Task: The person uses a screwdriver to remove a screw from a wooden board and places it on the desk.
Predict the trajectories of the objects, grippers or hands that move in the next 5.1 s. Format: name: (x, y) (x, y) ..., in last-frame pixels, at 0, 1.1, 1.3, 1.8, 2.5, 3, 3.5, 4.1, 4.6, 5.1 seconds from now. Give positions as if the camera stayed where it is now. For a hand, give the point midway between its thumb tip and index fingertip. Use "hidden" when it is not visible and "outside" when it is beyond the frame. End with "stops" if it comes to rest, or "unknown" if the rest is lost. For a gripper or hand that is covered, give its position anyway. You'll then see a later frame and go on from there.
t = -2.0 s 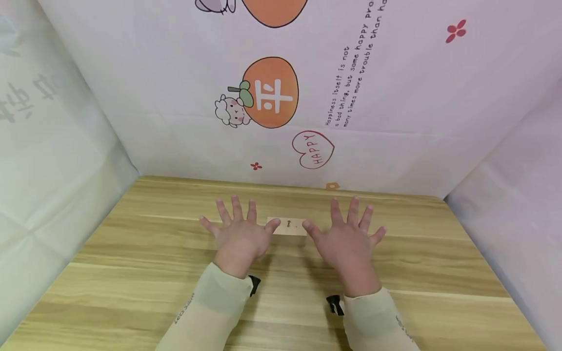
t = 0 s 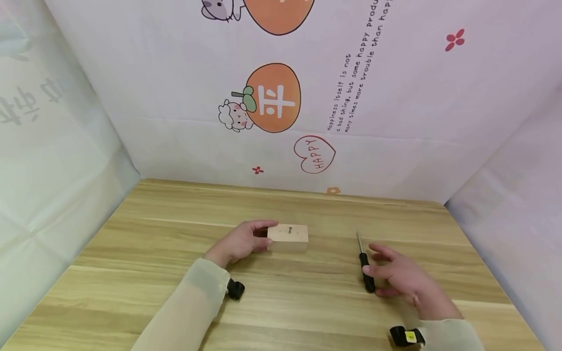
black-handled screwdriver: (364, 264) (366, 264) (366, 259) (373, 233) (379, 217) (384, 214) (380, 217) (368, 217) (351, 213) (332, 211)
small wooden block: (288, 237) (286, 239) (286, 239) (285, 239) (285, 240) (285, 240) (286, 240) (288, 243) (294, 250) (294, 250)
small metal screw: (291, 230) (291, 230) (291, 230) (291, 230) (291, 230) (291, 230) (291, 230) (290, 236) (297, 243) (298, 243)
left hand: (281, 233) (280, 236) (280, 236) (280, 236) (280, 236) (280, 236) (281, 237) (282, 239) (288, 246) (288, 243)
right hand: (371, 257) (371, 263) (373, 256) (380, 231) (387, 217) (394, 210) (388, 205) (384, 197) (371, 190) (349, 195)

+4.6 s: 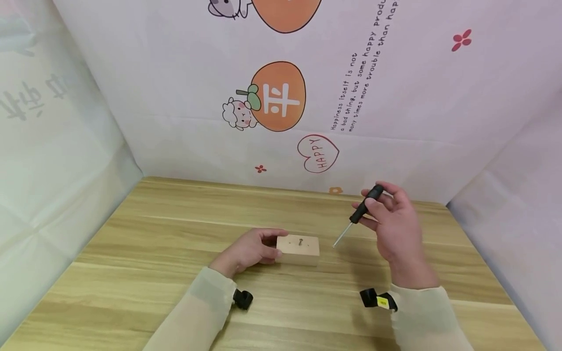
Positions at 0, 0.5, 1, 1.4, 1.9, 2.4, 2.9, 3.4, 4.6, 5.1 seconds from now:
black-handled screwdriver: (360, 212) (339, 211) (329, 211) (324, 213) (321, 214) (315, 215) stops
right hand: (376, 190) (354, 194) (341, 196) (335, 198) (331, 199) (323, 199) (314, 199) (312, 195) (316, 197) (318, 198)

